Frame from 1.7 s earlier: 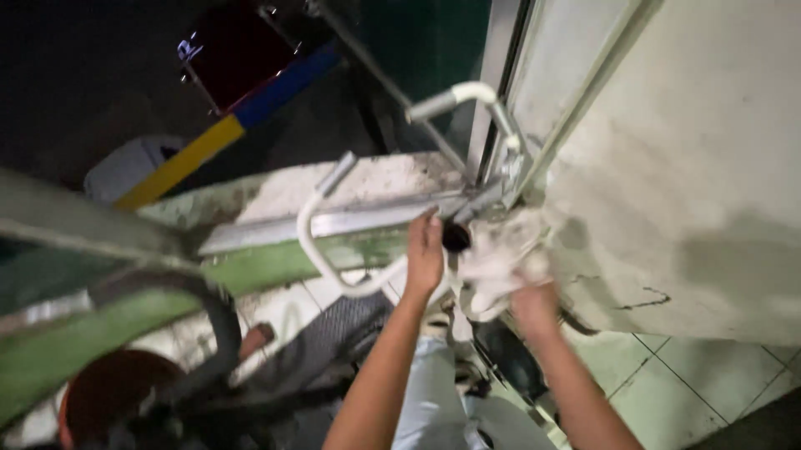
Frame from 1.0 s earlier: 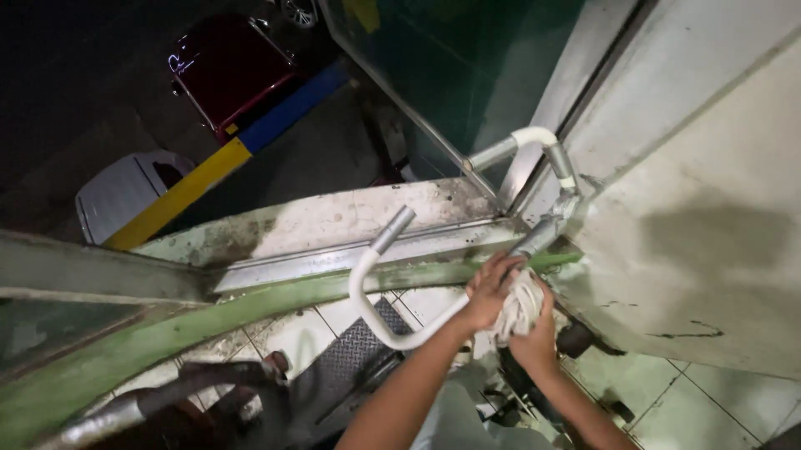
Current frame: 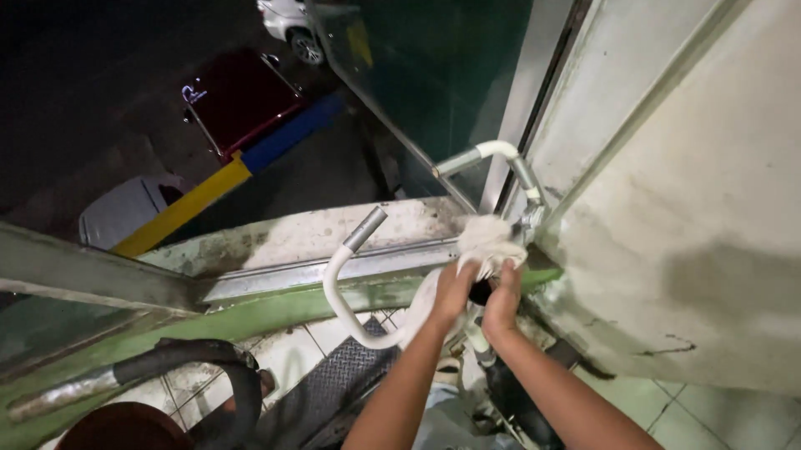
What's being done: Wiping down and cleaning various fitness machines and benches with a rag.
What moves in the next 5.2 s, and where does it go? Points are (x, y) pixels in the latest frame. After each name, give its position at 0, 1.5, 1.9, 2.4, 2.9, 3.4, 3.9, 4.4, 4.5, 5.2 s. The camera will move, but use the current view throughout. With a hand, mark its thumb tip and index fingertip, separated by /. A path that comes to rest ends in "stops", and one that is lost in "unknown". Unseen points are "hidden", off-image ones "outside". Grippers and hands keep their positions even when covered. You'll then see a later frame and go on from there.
white cloth rag: (482, 250) (528, 339) (469, 328) (421, 309) (462, 311) (500, 367) (495, 360) (403, 416) (366, 395) (396, 291)
left hand: (476, 262)/(478, 259) (481, 322)/(458, 298) (435, 322)/(452, 313) (422, 344)/(434, 332) (459, 373)/(451, 361) (462, 331)/(458, 336) (398, 363)/(396, 354) (378, 418)/(401, 411) (354, 392)/(376, 380) (388, 319)/(405, 308)
right hand: (510, 264)/(498, 255) (536, 345)/(545, 339) (484, 333)/(482, 324) (474, 352)/(457, 332) (455, 348)/(458, 333) (481, 328)/(462, 321) (475, 347)/(463, 343) outside/(425, 434) (487, 426)/(478, 409) (413, 296)/(401, 303)

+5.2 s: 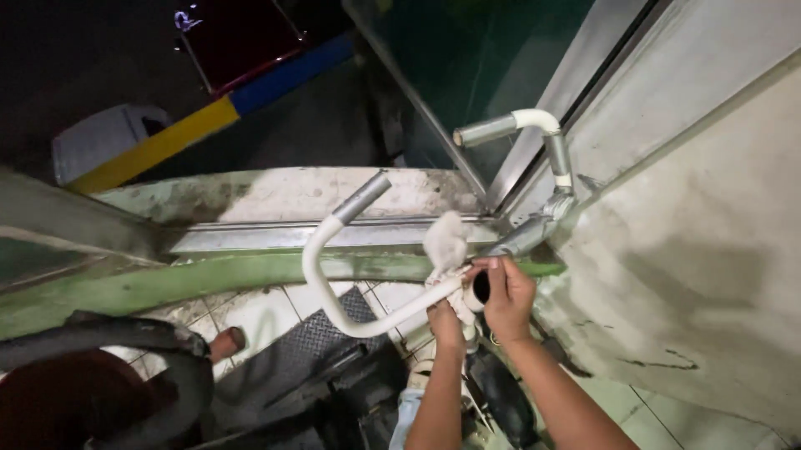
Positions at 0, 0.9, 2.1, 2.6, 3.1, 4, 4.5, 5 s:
white cloth rag: (446, 256) (328, 338) (312, 255) (468, 376) (408, 240) (287, 197) (343, 178) (460, 163)
left hand: (437, 281)/(451, 273) (284, 340)/(308, 317) (336, 251)/(316, 229) (473, 373)/(461, 356) (378, 262)/(413, 244) (308, 233)/(293, 234) (308, 229)/(296, 224) (317, 243)/(295, 237)
right hand: (495, 260)/(477, 265) (478, 263)/(465, 270) (466, 256)/(456, 263) (460, 266)/(452, 274) (408, 298)/(411, 265) (330, 206)/(319, 185) (368, 193)/(344, 161) (466, 189)/(481, 138)

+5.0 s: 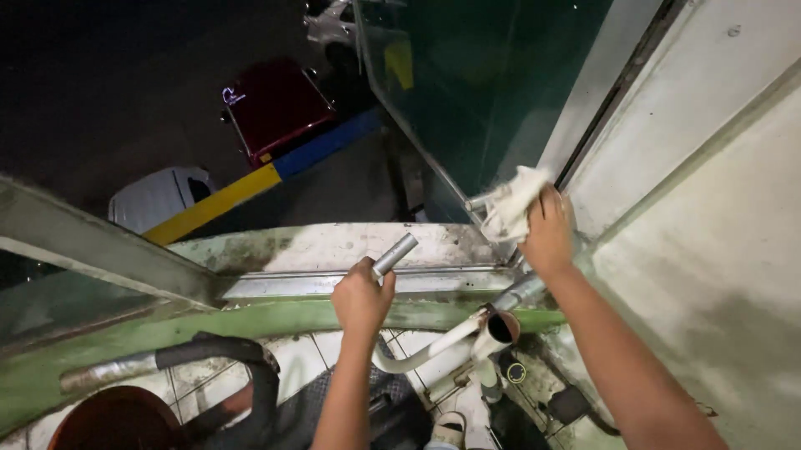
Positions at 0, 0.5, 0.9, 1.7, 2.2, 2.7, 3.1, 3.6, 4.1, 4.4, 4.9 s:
white cloth rag: (511, 206) (527, 319) (529, 296) outside outside (256, 447) (293, 352) (261, 361) (300, 331) (282, 313) (37, 426)
left hand: (391, 269)/(372, 264) (369, 266)/(350, 260) (367, 261)/(347, 254) outside outside outside (269, 311)/(253, 331) (264, 361)/(225, 325) (270, 334)/(256, 308) (229, 353)/(199, 324) (20, 443)/outside
right hand: (515, 228)/(530, 186) (528, 325)/(529, 306) (518, 283)/(509, 283) outside/(409, 427) outside/(342, 444) (281, 312)/(266, 289) (323, 344)/(324, 325) (262, 361)/(263, 331) (287, 326)/(283, 295) (230, 310)/(219, 298) (95, 414)/(24, 401)

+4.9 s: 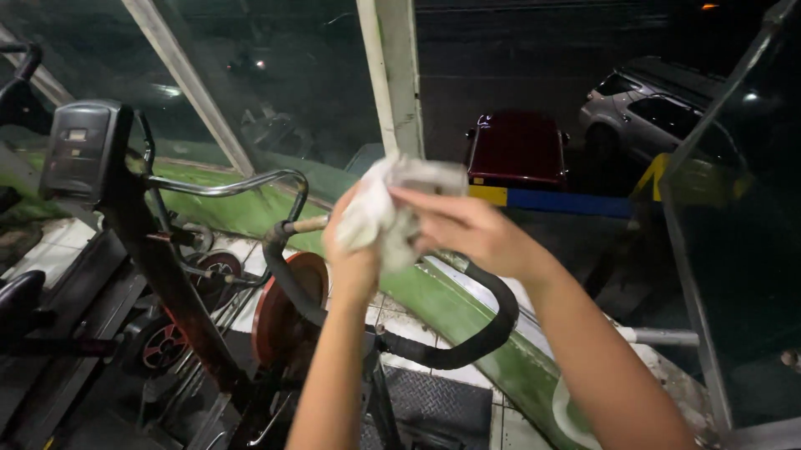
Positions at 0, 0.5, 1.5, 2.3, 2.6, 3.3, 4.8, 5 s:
white cloth rag: (386, 210) (492, 260) (476, 348) (468, 333) (437, 333) (354, 409) (372, 332) (359, 354)
left hand: (376, 211)/(361, 178) (502, 274)/(502, 263) (473, 367)/(472, 324) (462, 364)/(467, 335) (423, 332)/(426, 312) (312, 411)/(331, 377) (307, 346)/(325, 320) (323, 347)/(331, 327)
right hand: (426, 223)/(396, 194) (522, 277)/(502, 265) (492, 270)/(487, 264) (490, 264)/(490, 259) (484, 265)/(485, 259) (402, 386)/(405, 332) (375, 350)/(360, 315) (341, 357)/(337, 336)

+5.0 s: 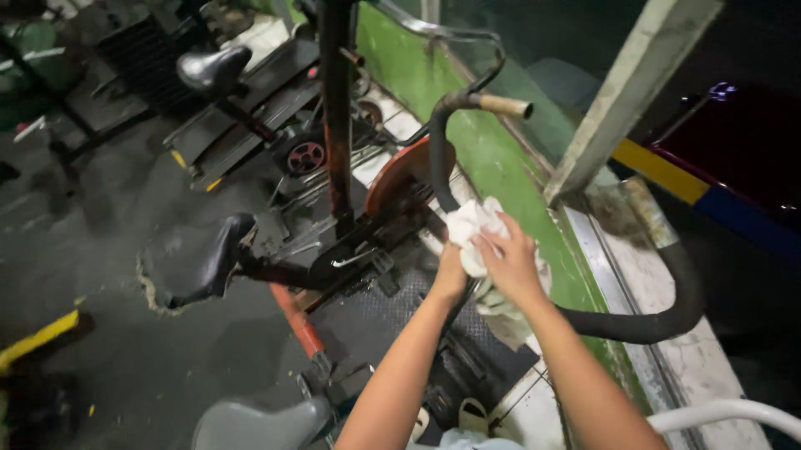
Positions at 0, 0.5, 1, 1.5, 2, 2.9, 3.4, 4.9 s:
white cloth rag: (491, 256) (496, 246) (496, 246) (496, 247) (501, 246) (496, 244) (494, 242) (518, 299)
left hand: (460, 230)/(473, 217) (465, 230)/(470, 214) (465, 222)/(470, 211) (471, 226)/(473, 210) (475, 229)/(479, 211) (473, 229)/(480, 213) (470, 227)/(479, 217) (474, 238)/(481, 223)
right hand: (473, 249)/(478, 229) (489, 244)/(493, 225) (495, 236)/(494, 222) (499, 231)/(500, 225) (503, 222)/(499, 218) (496, 222)/(497, 223) (490, 223)/(501, 224) (514, 283)/(513, 278)

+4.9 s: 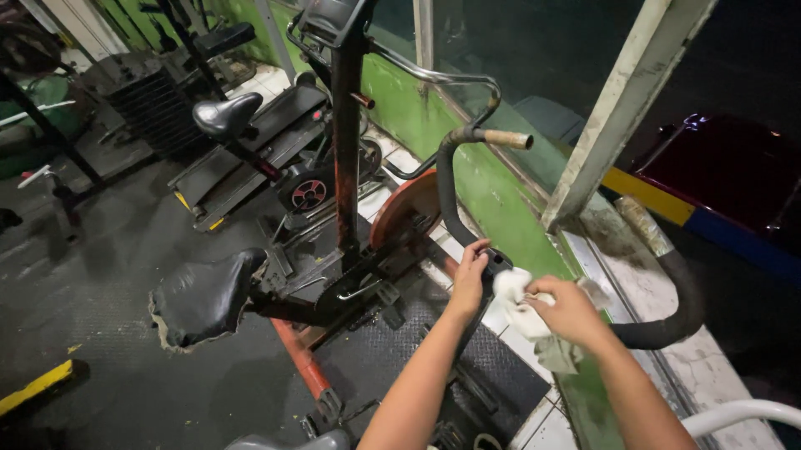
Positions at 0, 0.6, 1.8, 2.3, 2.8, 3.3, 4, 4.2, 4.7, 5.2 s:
white cloth rag: (532, 312) (424, 300) (462, 283) (438, 306) (435, 325) (460, 319) (441, 345) (453, 298) (428, 319) (454, 315)
left hand: (484, 257)/(489, 243) (417, 270)/(412, 249) (455, 253)/(451, 246) (425, 272)/(424, 272) (443, 293)/(440, 297) (453, 286)/(451, 278) (442, 292)/(433, 294) (446, 262)/(446, 266) (432, 275)/(418, 288) (451, 269)/(436, 277)
right hand: (527, 297)/(525, 293) (465, 288)/(457, 284) (483, 246)/(481, 249) stops

